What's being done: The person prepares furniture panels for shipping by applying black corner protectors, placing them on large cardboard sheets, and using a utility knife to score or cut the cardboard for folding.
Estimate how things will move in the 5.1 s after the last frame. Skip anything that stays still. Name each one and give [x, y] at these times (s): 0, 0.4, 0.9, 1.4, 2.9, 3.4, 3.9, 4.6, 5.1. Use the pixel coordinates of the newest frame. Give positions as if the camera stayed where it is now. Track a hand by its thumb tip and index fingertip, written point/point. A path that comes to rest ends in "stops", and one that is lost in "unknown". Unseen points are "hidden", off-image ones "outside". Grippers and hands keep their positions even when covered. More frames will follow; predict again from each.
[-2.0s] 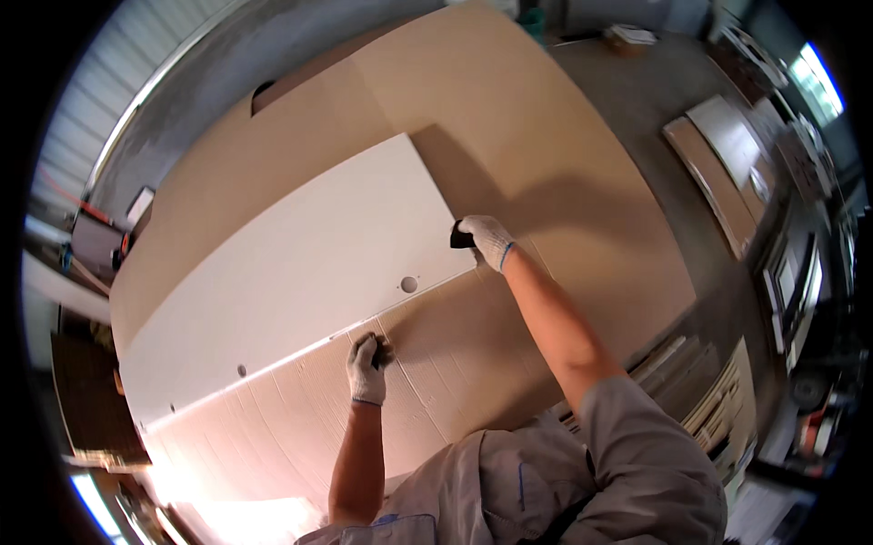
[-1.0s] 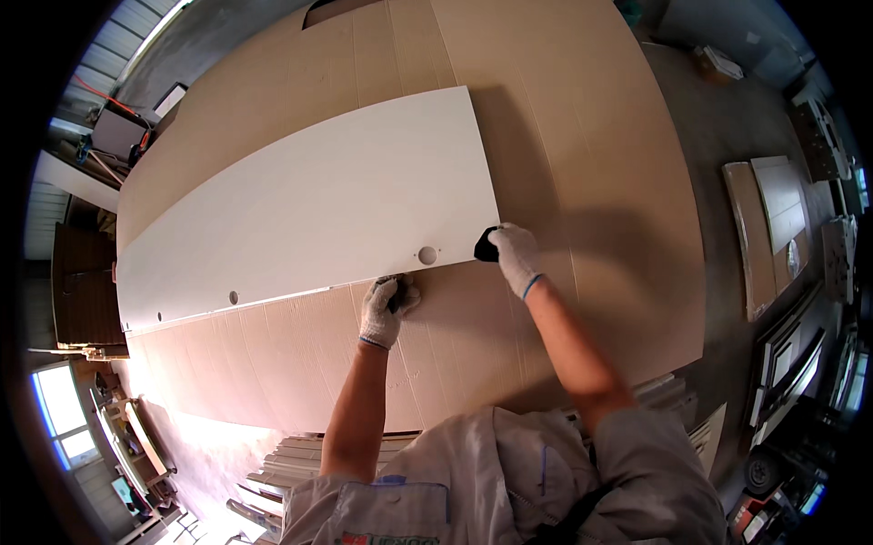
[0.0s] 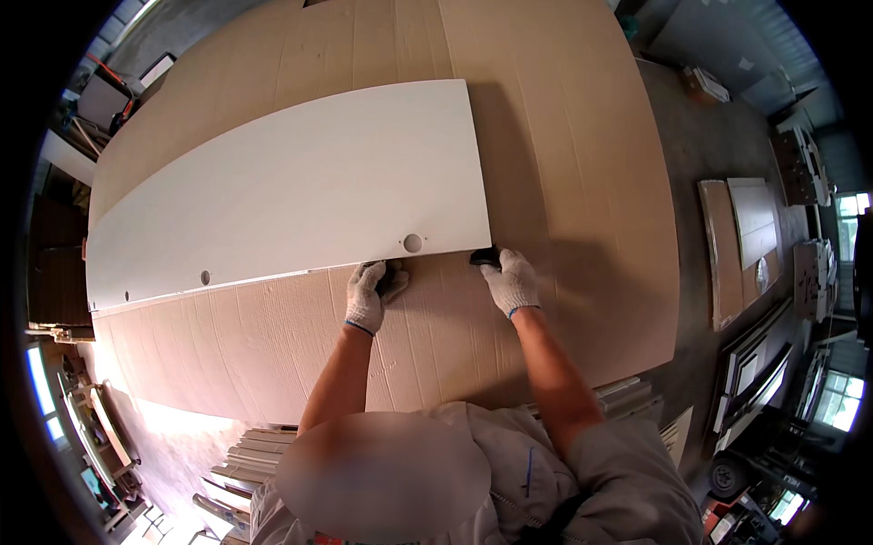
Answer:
black corner protector: [386, 278] [387, 278] [450, 310] [481, 281] [478, 238] stops
left hand: [381, 266]/[387, 256] [382, 268]/[389, 260] [445, 291]/[453, 285] [486, 292]/[480, 258] [471, 289]/[467, 260] [471, 244]/[469, 204] [460, 224]/[460, 184] [437, 213]/[429, 178] [418, 231]/[402, 200]
right hand: [483, 265]/[494, 253] [484, 255]/[492, 244] [450, 318]/[455, 287] [476, 299]/[483, 260] [493, 258]/[486, 230] [534, 308]/[560, 277] [548, 522]/[560, 529] outside [599, 502]/[602, 499]

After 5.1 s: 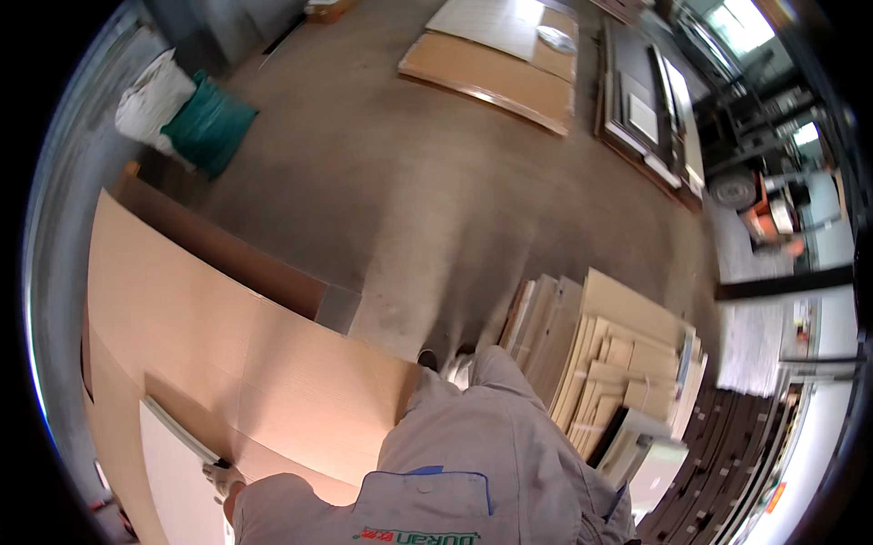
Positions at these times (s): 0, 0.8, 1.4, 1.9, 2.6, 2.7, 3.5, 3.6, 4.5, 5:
large brown cardboard sheet: [225, 395] [225, 395] [225, 395] [225, 395] [101, 356] [93, 351] [95, 355] [96, 350] [129, 397] [129, 397]
black corner protector: hidden [255, 116] [136, 361] [148, 397] [135, 387] [135, 387] [135, 387] [135, 387] [138, 396] [138, 400]
left hand: [225, 467]/[203, 465] [258, 366]/[241, 381] [203, 334]/[192, 360] [207, 334]/[197, 362] [171, 288]/[155, 325] [140, 249]/[116, 281] [107, 269]/[95, 275] [120, 246]/[108, 252] [194, 328]/[191, 355] [194, 326]/[189, 354]
right hand: [573, 471]/[580, 460] [282, 125]/[268, 117] [154, 361]/[135, 360] [163, 399]/[151, 396] [102, 201]/[109, 221] [88, 219]/[93, 245] [133, 267]/[135, 269] [123, 226]/[125, 239] [157, 389]/[155, 391] [161, 395]/[158, 395]

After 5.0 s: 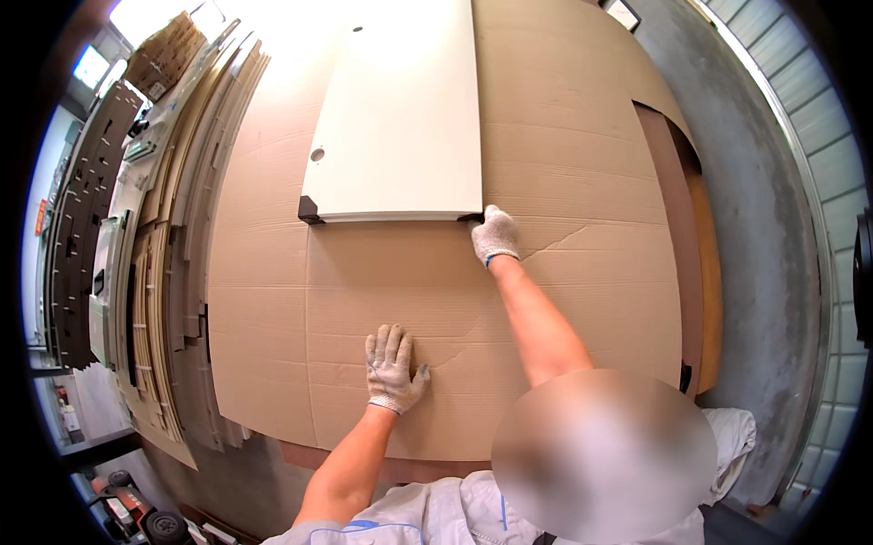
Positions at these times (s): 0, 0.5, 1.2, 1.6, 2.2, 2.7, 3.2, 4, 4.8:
black corner protector: [472, 218] [410, 189] stops
black corner protector: hidden hidden hidden hidden hidden [573, 508] [393, 526] [439, 232] [419, 175]
left hand: [422, 368]/[410, 336] [415, 350]/[405, 320] [531, 378]/[511, 352] [519, 396]/[499, 367] [537, 390]/[520, 368] [541, 476]/[542, 454] [394, 463]/[406, 463] [347, 367]/[334, 344] [348, 371]/[334, 348]
right hand: [476, 224]/[486, 218] [623, 406]/[629, 398] [642, 495]/[643, 496] [618, 457]/[620, 458] [655, 467]/[649, 471] [560, 494]/[574, 489] [398, 512]/[393, 475] [453, 232]/[464, 198] [440, 183]/[436, 154]

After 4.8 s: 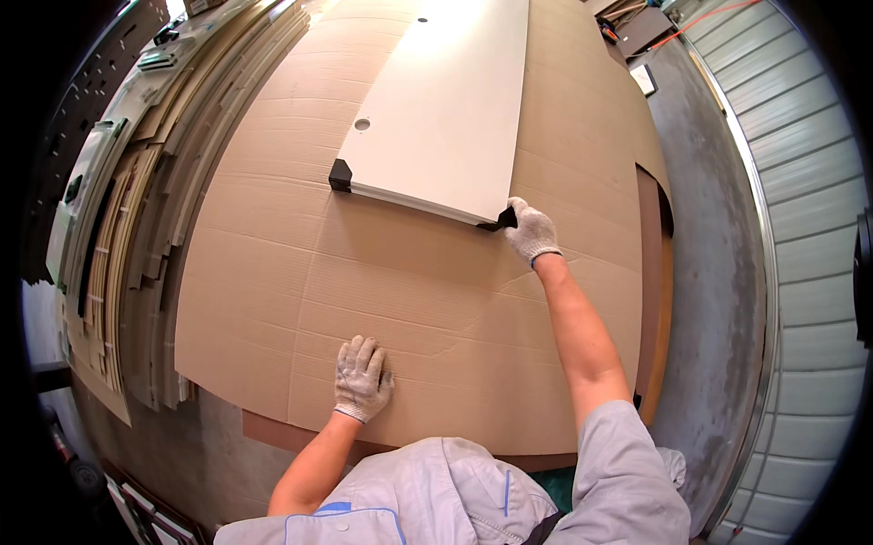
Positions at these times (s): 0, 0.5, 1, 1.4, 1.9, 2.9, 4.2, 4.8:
black corner protector: [506, 218] [488, 213] [492, 217] [489, 213] [492, 215] [509, 226] stops
left hand: [386, 375]/[381, 352] [386, 377]/[381, 353] [388, 376]/[382, 353] [387, 375]/[380, 355] [390, 375]/[383, 354] [294, 451]/[292, 439] [180, 293]/[190, 292] [239, 104]/[244, 110]
right hand: [507, 224]/[510, 199] [494, 228]/[515, 193] [496, 236]/[514, 196] [474, 221]/[513, 194] [472, 217]/[517, 204] [387, 336]/[436, 314] [273, 326]/[313, 349] [330, 230]/[350, 255]

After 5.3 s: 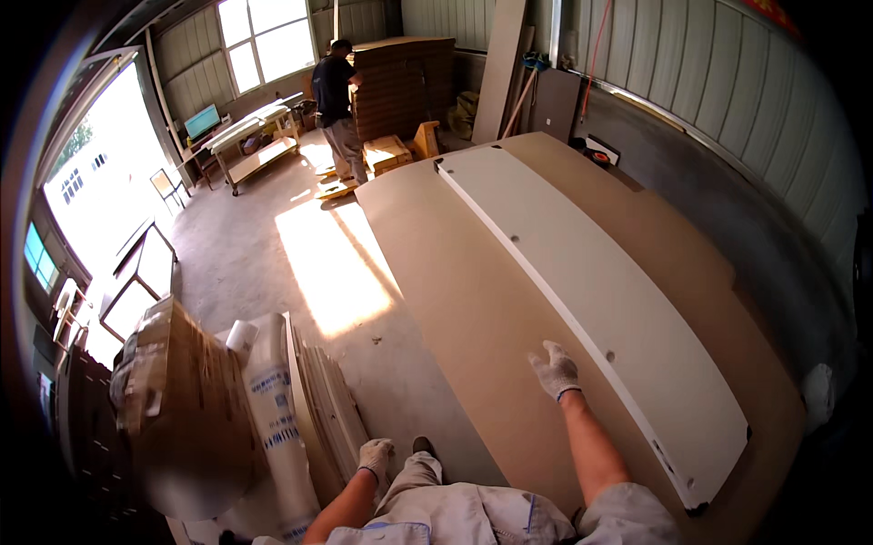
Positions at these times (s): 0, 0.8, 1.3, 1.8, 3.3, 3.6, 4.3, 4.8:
large brown cardboard sheet: [573, 279] [573, 279] [488, 217] [488, 210] [474, 156] [504, 160] [554, 182] [534, 176]
stack of long white panels: [600, 272] [541, 228] [541, 239] [546, 244] [547, 233] stops
left hand: [390, 440]/[394, 441] [380, 254]/[383, 260] [380, 233]/[383, 238] [384, 232]/[386, 237] [401, 172]/[399, 184] [451, 131]/[444, 135] [473, 87]/[472, 100] [501, 160]/[500, 162]
right hand: [533, 355]/[550, 342] [541, 203]/[559, 198] [546, 185]/[562, 201] [549, 189]/[565, 207] [454, 184]/[478, 195] [515, 245]/[532, 272] [552, 213]/[582, 226] [521, 177]/[557, 180]

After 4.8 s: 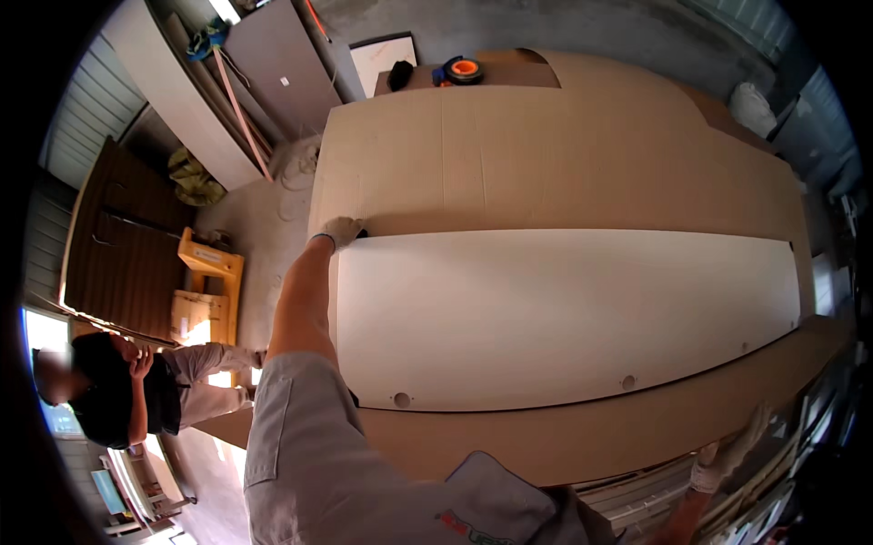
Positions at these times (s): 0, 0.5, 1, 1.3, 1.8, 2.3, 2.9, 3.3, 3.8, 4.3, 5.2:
large brown cardboard sheet: [552, 279] [554, 286] [609, 289] [632, 285] [646, 290] [654, 269] [606, 257] [616, 260] [666, 282] [702, 304] [673, 288]
left hand: [361, 233]/[357, 230] [366, 236]/[360, 238] [362, 237]/[351, 227] [483, 286]/[473, 261] [616, 447]/[609, 411] [628, 265]/[629, 211] [588, 343]/[591, 291] [564, 315]/[554, 271] [561, 246]/[554, 210] [590, 301]/[589, 267] [567, 336]/[571, 299]
right hand: [712, 437]/[761, 402] [707, 443]/[757, 416] [693, 449]/[735, 437] [678, 462]/[719, 455] [690, 479]/[720, 469] [700, 454]/[734, 439] [706, 438]/[742, 413] [705, 440]/[742, 417] [697, 458]/[735, 439] [695, 478]/[734, 459] [699, 466]/[734, 456]

